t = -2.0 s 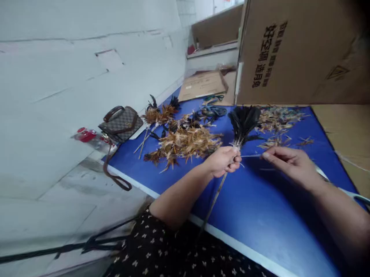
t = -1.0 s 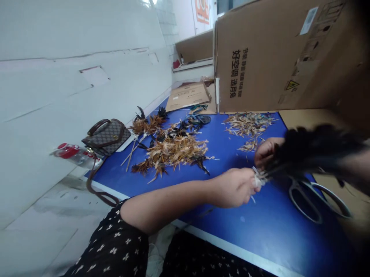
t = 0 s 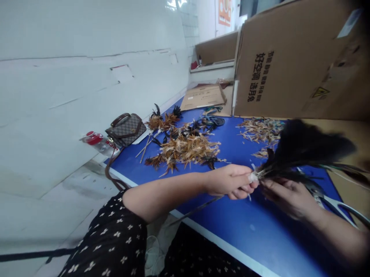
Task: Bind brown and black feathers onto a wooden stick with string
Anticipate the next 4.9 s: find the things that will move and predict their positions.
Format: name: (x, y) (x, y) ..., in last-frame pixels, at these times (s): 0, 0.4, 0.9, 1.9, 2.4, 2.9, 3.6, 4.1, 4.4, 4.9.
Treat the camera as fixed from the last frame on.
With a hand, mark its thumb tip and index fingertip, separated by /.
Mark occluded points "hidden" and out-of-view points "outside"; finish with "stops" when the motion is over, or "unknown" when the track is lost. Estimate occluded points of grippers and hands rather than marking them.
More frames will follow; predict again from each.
wooden stick with black feathers: (260, 174) (258, 160) (251, 162) (268, 196) (300, 173) (278, 159) (257, 168) (254, 171) stops
white string: (253, 178) (256, 165) (249, 165) (264, 195) (290, 175) (273, 161) (256, 170) (253, 172) (252, 173) (255, 164)
left hand: (265, 180)/(252, 188) (268, 163)/(257, 172) (255, 165)/(251, 176) (262, 199)/(258, 201) (326, 177)/(286, 182) (274, 163)/(271, 172) (263, 173)/(253, 178) (242, 171)/(253, 170) (255, 170)/(253, 169) (257, 169)/(251, 169)

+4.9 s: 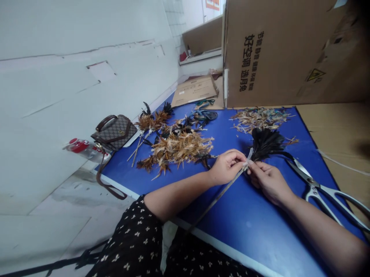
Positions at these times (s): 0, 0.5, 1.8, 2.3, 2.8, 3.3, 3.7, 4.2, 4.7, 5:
wooden stick with black feathers: (247, 165) (242, 165) (241, 179) (238, 178) (241, 177) (241, 176) (241, 175) (239, 167) (238, 169) (236, 172)
white string: (249, 159) (240, 158) (243, 176) (240, 176) (243, 187) (243, 181) (242, 181) (240, 167) (239, 167) (237, 170)
left hand: (250, 165)/(244, 164) (243, 158)/(238, 159) (249, 172)/(243, 175) (245, 173)/(239, 171) (243, 178)/(245, 184) (243, 176)/(245, 182) (243, 175)/(246, 180) (235, 168)/(235, 167) (240, 168)/(235, 166) (242, 166)/(236, 165)
right hand: (248, 161)/(249, 173) (238, 165)/(244, 176) (243, 170)/(243, 170) (241, 177)/(241, 178) (240, 171)/(240, 171) (244, 169)/(246, 173) (245, 171)/(242, 167) (250, 163)/(250, 167) (243, 169)/(246, 172) (242, 168)/(244, 175)

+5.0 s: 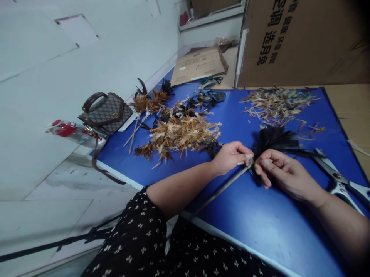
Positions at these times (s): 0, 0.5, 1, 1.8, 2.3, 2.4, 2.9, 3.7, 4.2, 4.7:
wooden stick with black feathers: (250, 164) (250, 176) (248, 176) (250, 175) (250, 171) (250, 171) (252, 172) (254, 165) (261, 159) (258, 150)
white string: (250, 162) (252, 176) (250, 177) (254, 168) (253, 168) (252, 167) (256, 168) (255, 163) (261, 157) (260, 152)
left hand: (257, 158)/(248, 155) (257, 167)/(251, 165) (251, 167)/(249, 166) (269, 176)/(255, 168) (266, 169)/(249, 161) (265, 169)/(247, 160) (263, 172)/(248, 167) (252, 162)/(247, 166) (259, 160)/(249, 156) (261, 162)/(254, 152)
right hand: (260, 160)/(260, 169) (249, 172)/(263, 177) (246, 171)/(259, 177) (260, 165)/(255, 161) (262, 162)/(260, 165) (261, 163)/(260, 168) (258, 165)/(254, 158) (261, 162)/(261, 166) (276, 155)/(279, 161) (280, 153)/(280, 152)

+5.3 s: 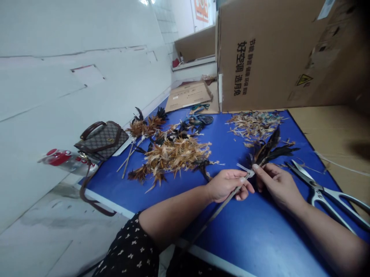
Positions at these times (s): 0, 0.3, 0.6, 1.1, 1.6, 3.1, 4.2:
wooden stick with black feathers: (251, 173) (257, 170) (260, 166) (261, 164) (205, 135) (213, 133) (203, 144)
white string: (249, 172) (257, 168) (261, 164) (263, 160) (198, 120) (204, 122) (205, 142)
left hand: (251, 181)/(251, 182) (253, 182)/(254, 185) (252, 183)/(254, 187) (254, 186)/(255, 191) (215, 142)/(213, 143) (216, 142)/(216, 147) (209, 143)/(209, 146)
right hand: (252, 166)/(259, 181) (261, 160)/(264, 172) (269, 158)/(263, 171) (261, 161)/(261, 171) (262, 160)/(256, 160) (247, 187)/(245, 179) (233, 185)/(231, 184)

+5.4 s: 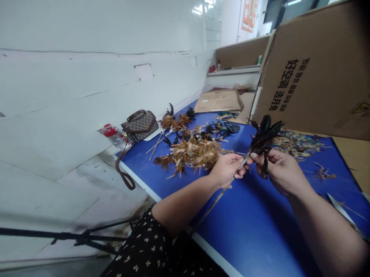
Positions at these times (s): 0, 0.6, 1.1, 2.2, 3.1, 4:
wooden stick with black feathers: (247, 157) (245, 160) (232, 152) (240, 160) (229, 150) (239, 163)
white string: (249, 155) (247, 158) (235, 153) (240, 159) (230, 149) (241, 163)
left hand: (252, 158)/(246, 163) (252, 164)/(241, 163) (239, 152)/(231, 154) (247, 160)/(238, 163) (230, 152)/(227, 157) (242, 166)/(239, 168)
right hand: (249, 156)/(255, 163) (244, 155)/(251, 163) (249, 153)/(253, 162) (239, 155)/(246, 164) (238, 161)/(242, 167) (242, 159)/(247, 163)

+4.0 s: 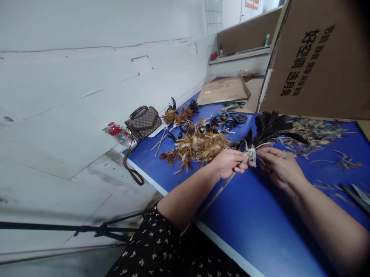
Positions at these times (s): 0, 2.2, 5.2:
wooden stick with black feathers: (249, 155) (241, 145) (257, 162)
white string: (251, 155) (242, 144) (260, 163)
left hand: (252, 158)/(250, 161) (243, 151)/(237, 150) (258, 165)/(257, 166)

